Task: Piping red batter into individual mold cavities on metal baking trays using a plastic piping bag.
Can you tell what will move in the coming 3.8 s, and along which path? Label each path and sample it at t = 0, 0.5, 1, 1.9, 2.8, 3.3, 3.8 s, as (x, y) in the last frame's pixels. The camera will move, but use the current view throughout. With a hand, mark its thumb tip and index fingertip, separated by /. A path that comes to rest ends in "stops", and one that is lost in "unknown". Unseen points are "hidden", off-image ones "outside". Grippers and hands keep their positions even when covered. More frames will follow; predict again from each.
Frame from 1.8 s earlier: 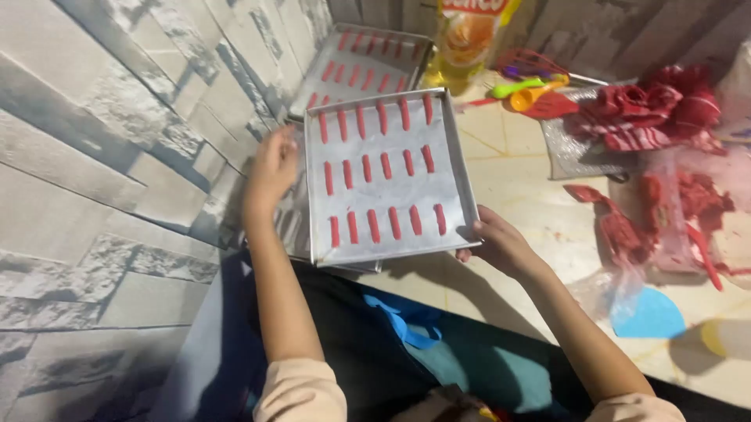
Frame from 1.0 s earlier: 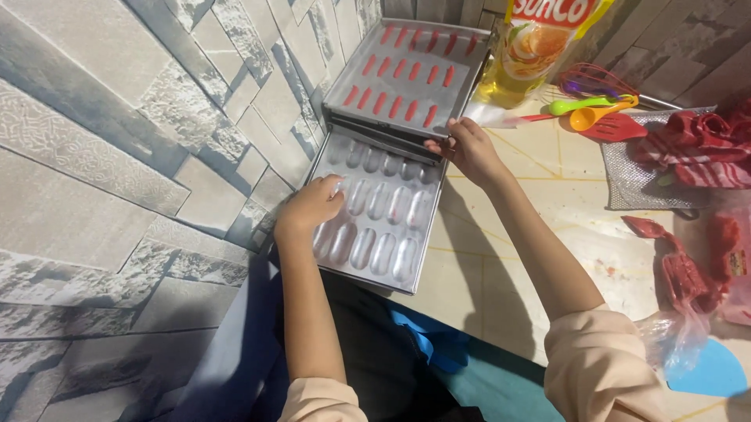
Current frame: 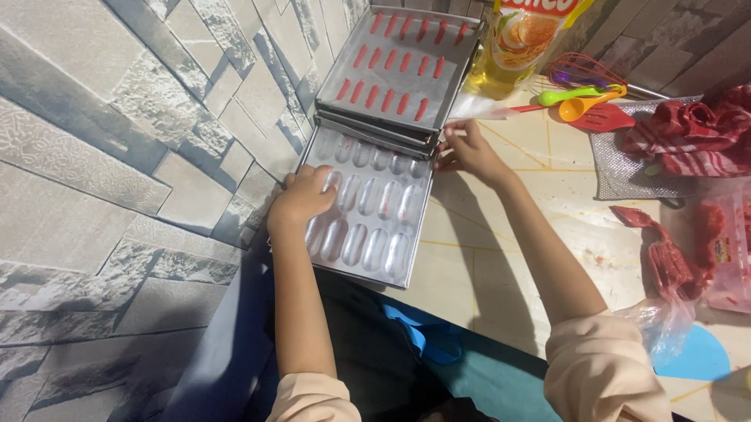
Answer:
metal mold tray with oval cavities: (361, 204) (354, 201) (357, 201) (354, 202) (408, 207) (518, 256) (549, 251)
left hand: (331, 188)/(329, 174) (384, 177)/(387, 146) (393, 188)/(397, 162) (398, 175)/(399, 157) (407, 163)/(400, 154) (407, 167)/(399, 156) (409, 176)/(399, 159)
right hand: (447, 129)/(448, 127) (421, 191)/(429, 185) (415, 196)/(429, 201) (420, 194)/(421, 195) (477, 189)/(470, 188) (584, 224)/(575, 217) (596, 218)/(597, 208)

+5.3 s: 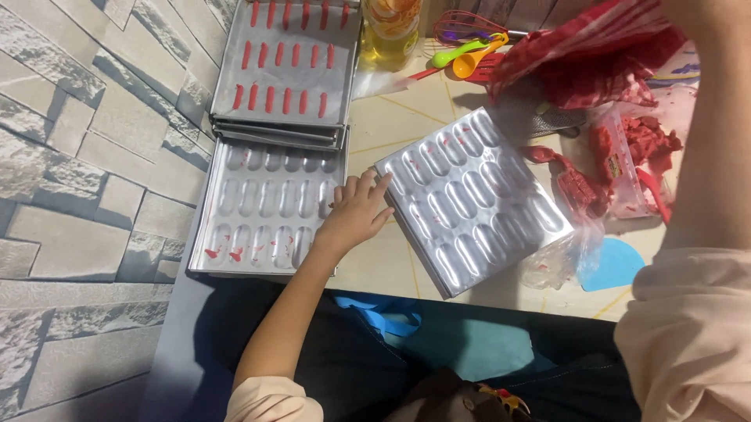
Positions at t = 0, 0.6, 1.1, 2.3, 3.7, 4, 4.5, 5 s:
metal mold tray with oval cavities: (467, 199) (462, 199) (460, 199) (444, 191) stops
red checkered cloth: (593, 53) (558, 76) (560, 80) (564, 83) (561, 79) (559, 79) (552, 83) (543, 88)
left hand: (391, 208)/(389, 177) (407, 225)/(408, 188) (404, 208)/(400, 178) (389, 138)/(391, 124) stops
right hand: outside (465, 118)/(470, 106) (488, 137)/(479, 126) (495, 153)/(493, 147) (483, 127)/(484, 117) (478, 130)/(478, 123) (473, 132)/(473, 128) (459, 138)/(466, 130)

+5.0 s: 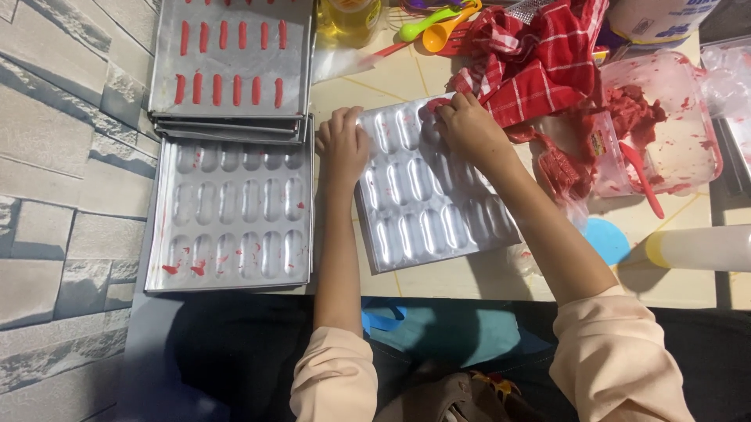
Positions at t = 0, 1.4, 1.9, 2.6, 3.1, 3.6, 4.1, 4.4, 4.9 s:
red checkered cloth: (530, 64) (525, 57) (532, 68) (529, 71) (526, 73) (524, 71) (516, 75) (511, 79) (506, 88)
right hand: (440, 123)/(447, 114) (479, 102)/(478, 87) (469, 106)/(458, 98) (457, 123)/(445, 112) (465, 148)/(451, 135) (443, 115)/(434, 97) (438, 130)/(427, 122) (446, 156)/(430, 138) (428, 152)/(426, 130)

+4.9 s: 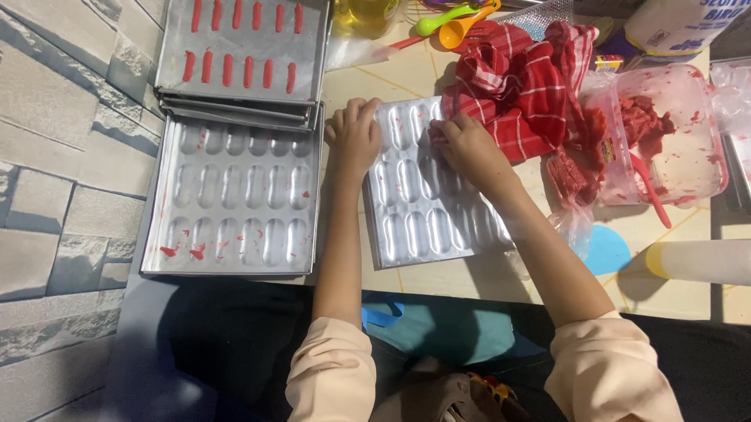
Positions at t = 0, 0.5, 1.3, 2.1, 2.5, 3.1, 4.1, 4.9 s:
red checkered cloth: (522, 88) (517, 86) (515, 91) (513, 88) (512, 88) (503, 91) (500, 101) (501, 90)
right hand: (437, 148)/(438, 126) (426, 124)/(418, 110) (435, 150)/(429, 141) (419, 124)/(418, 112) (430, 151)/(425, 139) (409, 134)/(412, 113) (413, 155)/(407, 140) (417, 131)/(413, 117)

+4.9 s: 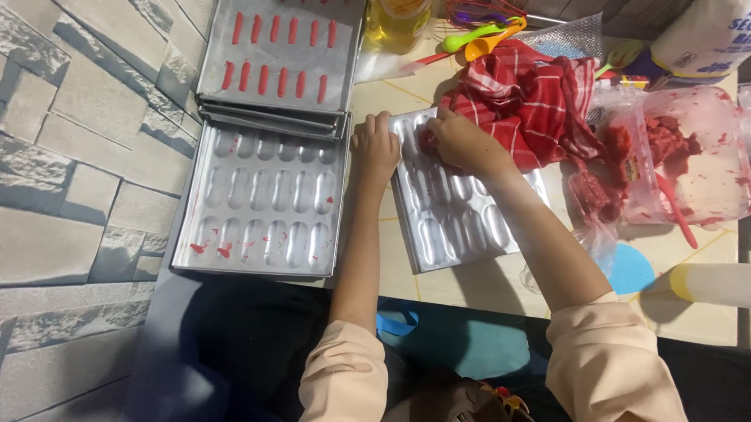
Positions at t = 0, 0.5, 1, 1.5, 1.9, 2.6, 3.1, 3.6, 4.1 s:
red checkered cloth: (520, 105) (523, 114) (539, 91) (525, 96) (494, 100) (476, 105) (475, 109) (475, 105) (476, 112)
right hand: (437, 143)/(433, 130) (461, 137)/(451, 121) (586, 43)/(592, 18) (530, 151)/(539, 144) (442, 151)/(437, 143) (411, 155)/(392, 128) (433, 189)/(410, 166) (413, 154)/(395, 134) (433, 191)/(408, 169)

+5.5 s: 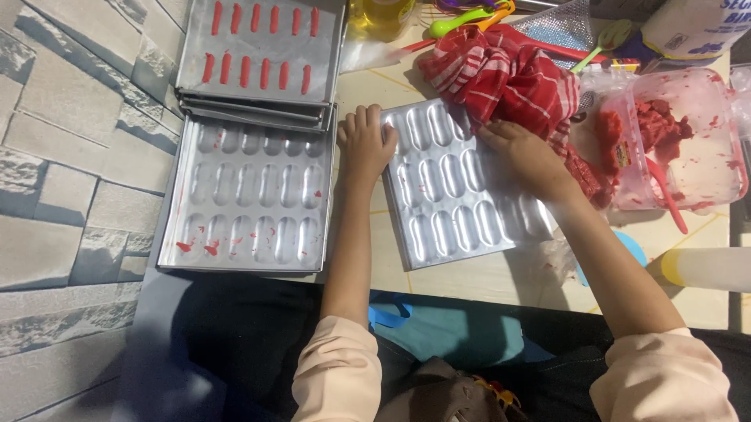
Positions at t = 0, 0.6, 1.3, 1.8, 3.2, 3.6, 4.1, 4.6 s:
red checkered cloth: (505, 84) (466, 109) (464, 123) (465, 129) (466, 128) (466, 119) (466, 119) (465, 130)
right hand: (493, 165)/(472, 131) (417, 189)/(396, 170) (424, 210)/(418, 204) (436, 217)/(427, 210) (449, 223)/(439, 213) (441, 198)/(437, 188) (448, 206)/(441, 198) (452, 220)/(438, 208)

